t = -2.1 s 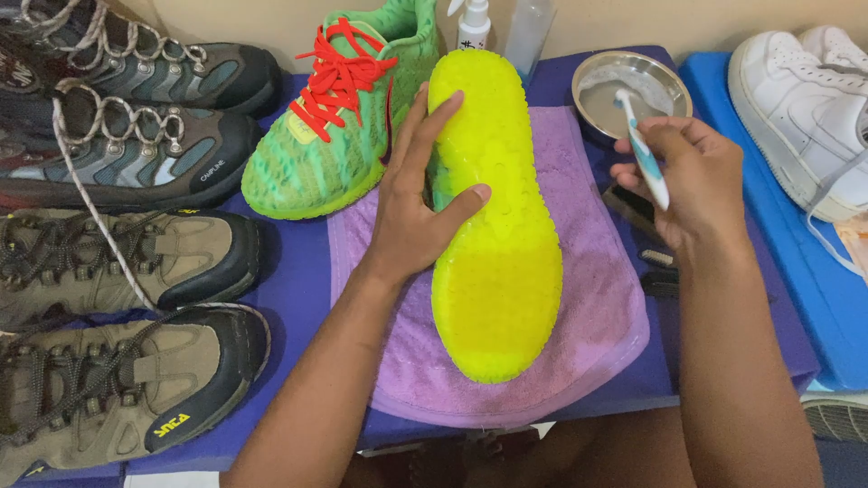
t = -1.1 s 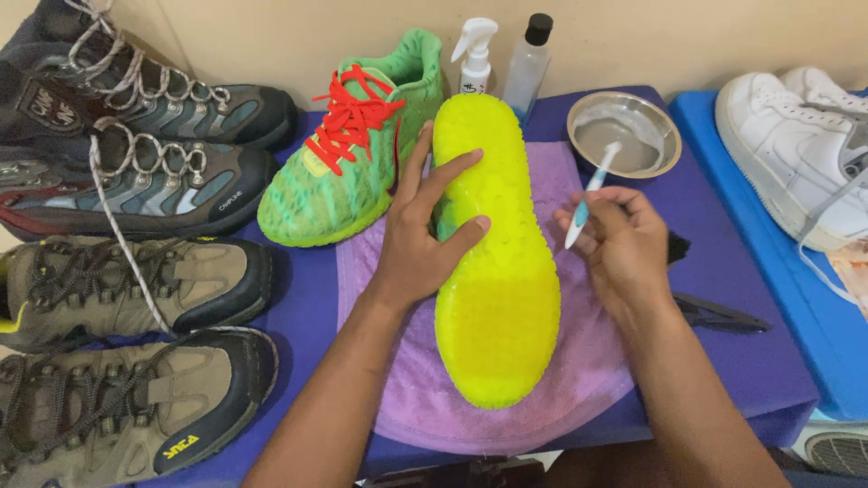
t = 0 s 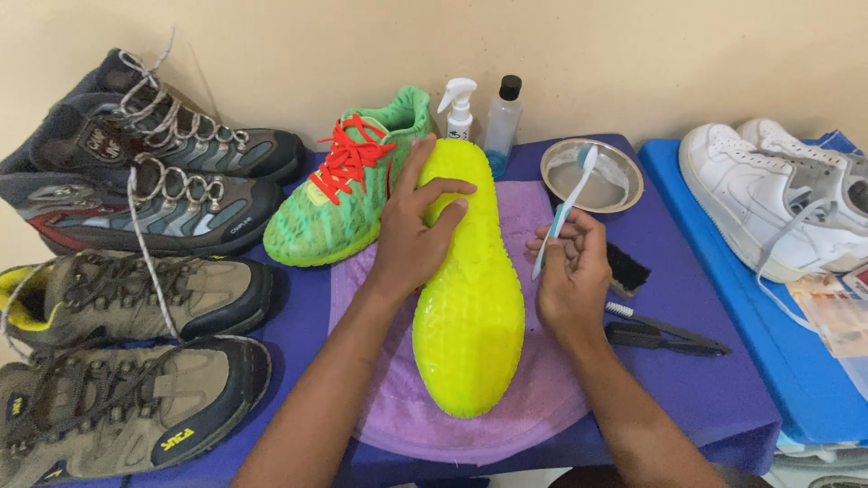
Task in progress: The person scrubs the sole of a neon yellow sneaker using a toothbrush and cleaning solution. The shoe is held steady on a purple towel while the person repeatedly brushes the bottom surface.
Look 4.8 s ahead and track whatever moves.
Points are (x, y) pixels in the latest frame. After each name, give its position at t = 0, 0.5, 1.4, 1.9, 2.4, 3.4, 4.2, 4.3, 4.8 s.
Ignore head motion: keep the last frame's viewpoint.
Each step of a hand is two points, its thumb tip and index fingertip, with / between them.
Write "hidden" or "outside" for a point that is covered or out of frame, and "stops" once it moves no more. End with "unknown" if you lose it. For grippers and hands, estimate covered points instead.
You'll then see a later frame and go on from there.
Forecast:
white and blue toothbrush: (563, 211) (537, 261) (523, 228) (522, 231) (522, 267) (520, 270) (565, 305) (585, 292) (589, 303)
left hand: (459, 202)/(472, 192) (450, 218)/(477, 201) (461, 221)/(478, 205) stops
right hand: (556, 238)/(561, 214) (543, 276)/(532, 260) (468, 272)/(514, 240) (468, 279)/(506, 235) (454, 328)/(500, 277) (443, 314)/(494, 279) (507, 371)/(534, 332) (524, 346)/(560, 306) (529, 360)/(561, 319)

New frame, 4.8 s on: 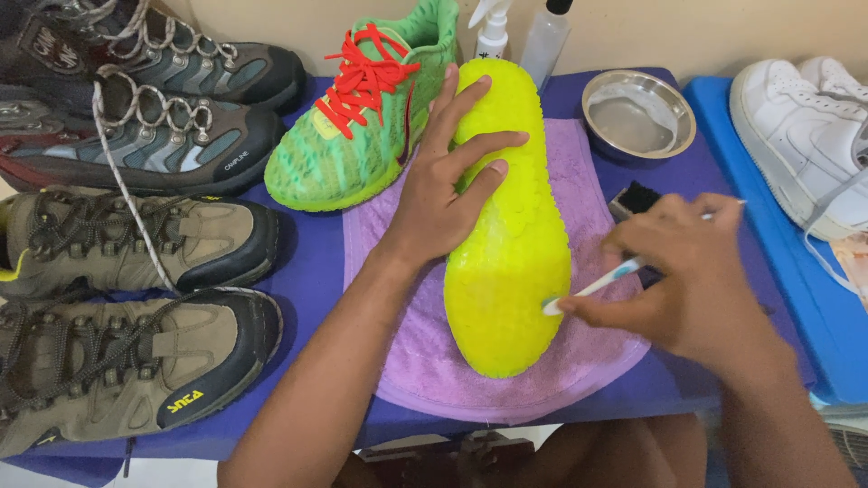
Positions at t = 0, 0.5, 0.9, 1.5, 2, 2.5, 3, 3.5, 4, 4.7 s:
white and blue toothbrush: (642, 260) (610, 312) (622, 301) (624, 305) (607, 312) (605, 305) (600, 293) (593, 288) (563, 290) (559, 258)
right hand: (567, 319)/(606, 277) (525, 364)/(580, 333) (530, 353)/(582, 317) (524, 346)/(590, 323) (516, 363)/(572, 327) (516, 355)/(571, 319) (504, 343)/(563, 307) (498, 336)/(559, 303) (472, 341)/(529, 312) (459, 300)/(523, 274)

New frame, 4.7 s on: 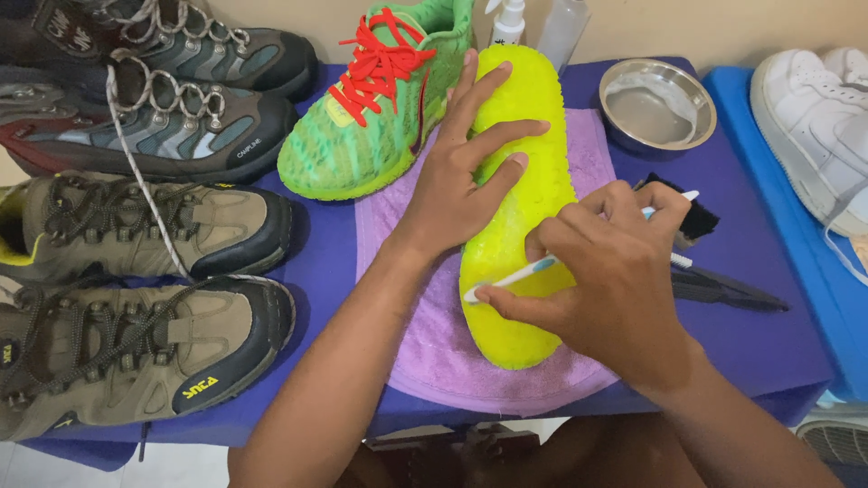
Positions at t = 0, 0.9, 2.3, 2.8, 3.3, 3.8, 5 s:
white and blue toothbrush: (578, 248) (591, 304) (620, 306) (593, 300) (629, 223) (594, 206) (631, 181)
left hand: (519, 154)/(546, 132) (518, 153)/(546, 131) (524, 157)/(556, 160) (525, 158)/(555, 164) (508, 148)/(549, 147) (502, 147)/(547, 125) (500, 143)/(540, 120)
right hand: (474, 290)/(540, 264) (494, 353)/(553, 321) (536, 352)/(591, 319) (503, 336)/(559, 314) (536, 246)/(599, 228) (500, 251)/(565, 215) (548, 205)/(607, 193)

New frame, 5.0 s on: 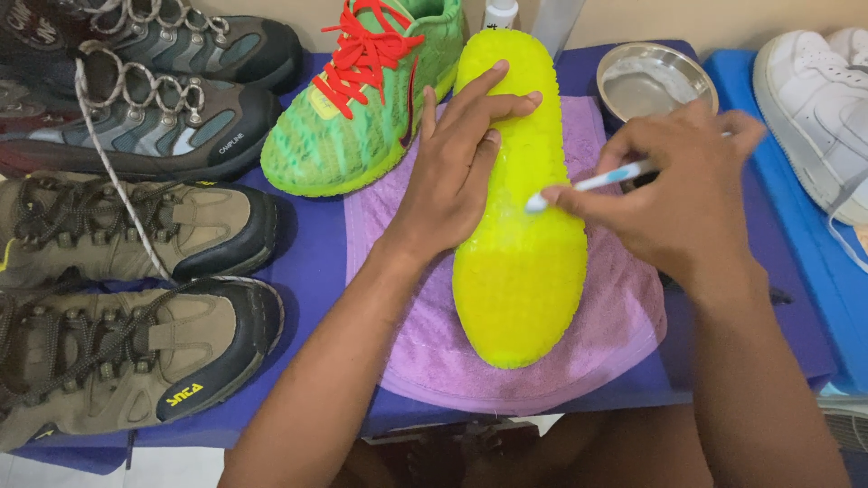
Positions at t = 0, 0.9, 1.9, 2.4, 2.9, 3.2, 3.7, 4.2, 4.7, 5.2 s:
white and blue toothbrush: (628, 172) (639, 162) (627, 147) (640, 167) (632, 177) (642, 172) (643, 200) (673, 230) (667, 231) (650, 251)
left hand: (491, 134)/(533, 109) (489, 137)/(537, 109) (489, 136)/(528, 105) (490, 137)/(530, 121) (489, 137)/(530, 134) (491, 134)/(530, 133) (513, 141)/(530, 137) stops
right hand: (542, 198)/(603, 185) (555, 184)/(607, 176) (539, 183)/(587, 167) (561, 207)/(609, 180) (556, 215)/(601, 197) (559, 211)/(611, 190) (565, 230)/(617, 216) (578, 264)/(640, 247) (565, 269)/(626, 250) (554, 296)/(613, 275)

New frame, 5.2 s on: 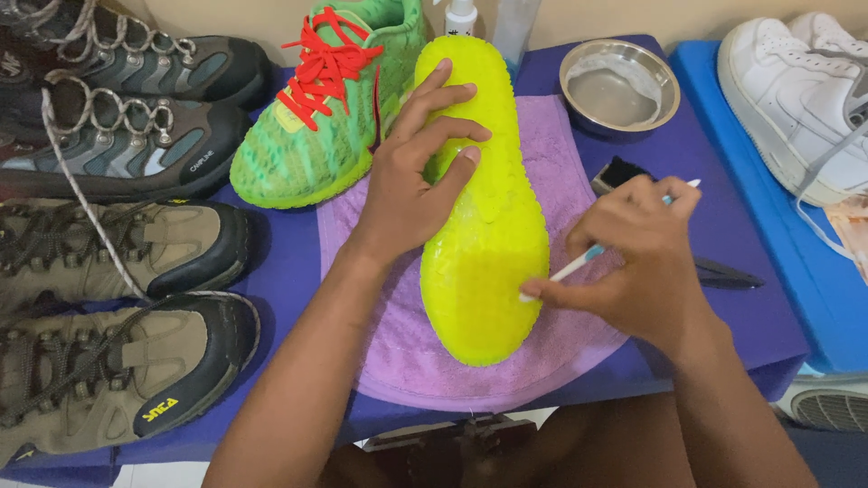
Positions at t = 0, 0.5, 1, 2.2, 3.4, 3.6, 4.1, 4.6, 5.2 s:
white and blue toothbrush: (609, 244) (621, 237) (630, 244) (620, 237) (634, 247) (595, 269) (560, 264) (555, 256) (539, 261)
right hand: (521, 294)/(577, 269) (522, 283)/(580, 259) (527, 281)/(593, 263) (531, 266)/(586, 258) (524, 271)/(587, 259) (499, 324)/(561, 294) (453, 306)/(517, 288) (451, 314)/(516, 283) (434, 307)/(498, 284)

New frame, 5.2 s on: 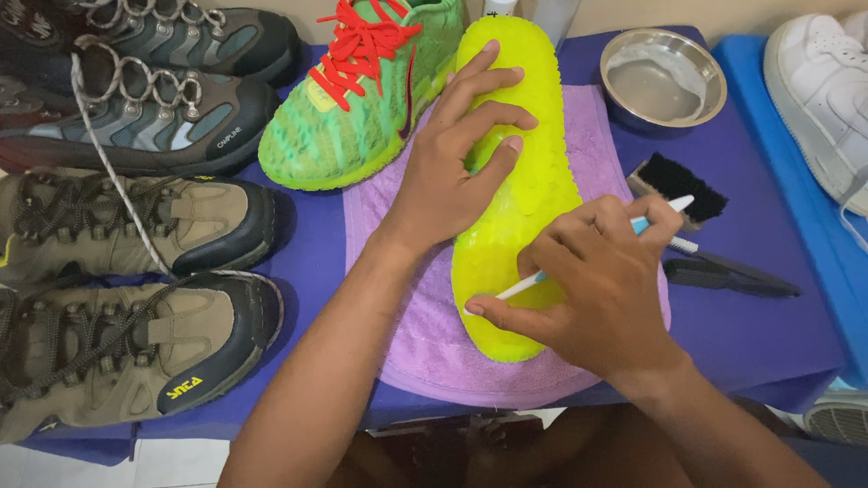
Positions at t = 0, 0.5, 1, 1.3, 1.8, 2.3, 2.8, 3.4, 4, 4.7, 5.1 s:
white and blue toothbrush: (579, 258) (573, 261) (569, 259) (602, 260) (580, 252) (591, 211) (564, 199) (570, 192) (610, 280) (604, 284) (640, 250)
left hand: (516, 134)/(532, 129) (514, 136)/(532, 130) (516, 136)/(532, 130) (516, 135)/(533, 130) (510, 134)/(533, 132) (487, 120)/(527, 121) (474, 115)/(516, 111) (480, 108)/(510, 95) (502, 125)/(515, 114) stops
right hand: (466, 299)/(533, 278) (457, 292)/(523, 279) (455, 295)/(521, 277) (498, 316)/(562, 284) (479, 318)/(541, 286) (472, 254)/(545, 229) (461, 258)/(520, 231) (477, 269)/(527, 230) (493, 318)/(565, 298) (492, 329)/(558, 303) (529, 286)/(595, 259)

